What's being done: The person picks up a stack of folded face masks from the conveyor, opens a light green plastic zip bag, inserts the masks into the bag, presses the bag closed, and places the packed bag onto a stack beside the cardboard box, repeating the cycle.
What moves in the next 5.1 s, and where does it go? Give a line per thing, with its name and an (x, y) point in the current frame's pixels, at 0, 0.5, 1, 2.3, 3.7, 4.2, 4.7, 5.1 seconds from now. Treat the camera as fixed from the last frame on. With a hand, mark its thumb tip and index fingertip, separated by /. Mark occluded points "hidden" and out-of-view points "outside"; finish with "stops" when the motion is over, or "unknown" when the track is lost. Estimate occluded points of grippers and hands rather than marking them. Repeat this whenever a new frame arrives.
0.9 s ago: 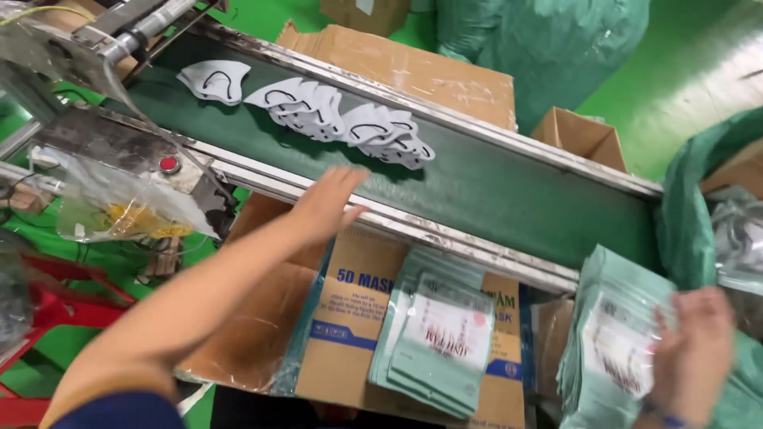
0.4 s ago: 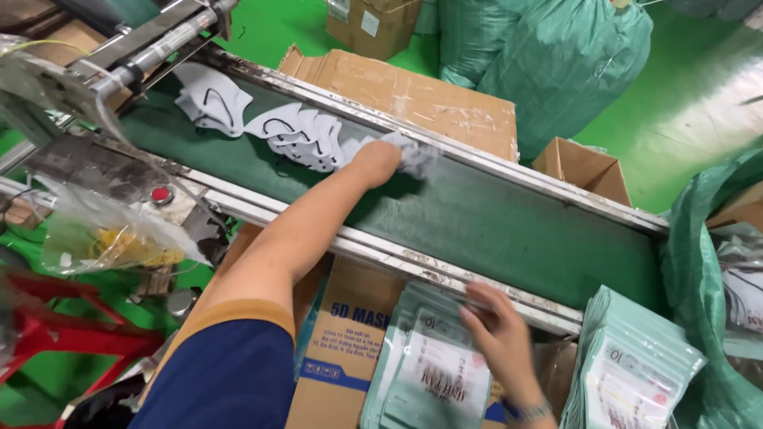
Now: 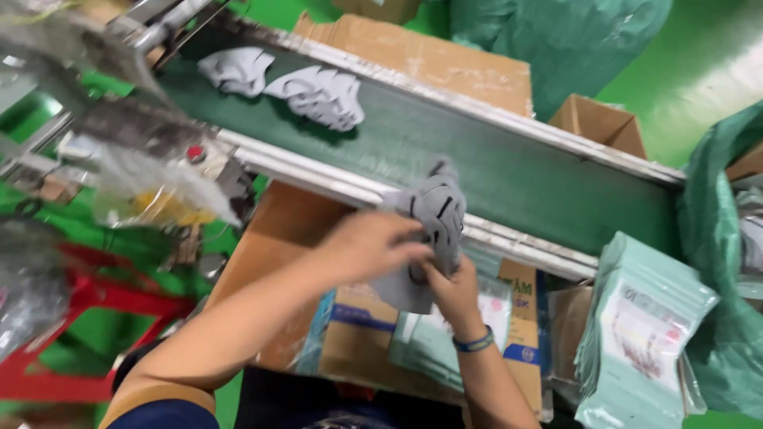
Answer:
stack of folded grey face masks: (429, 235) (319, 298) (316, 295) outside (426, 357) (403, 410) stops
light green plastic zip bag: (475, 324) (475, 324) (475, 324) (464, 326) (415, 355) (408, 390) (408, 398) (405, 402)
left hand: (424, 256)/(414, 223) (309, 331)/(321, 264) (311, 322)/(313, 281) (420, 418)/(417, 406) (413, 379)/(426, 374) (402, 379)/(401, 329) (391, 380)/(388, 369) (376, 381)/(372, 370)
right hand: (421, 268)/(423, 259) (331, 327)/(339, 280) (327, 331)/(337, 279) (462, 374)/(466, 362) (386, 415)/(380, 376) (432, 378)/(426, 368) (444, 386)/(432, 373) (470, 387)/(450, 372)

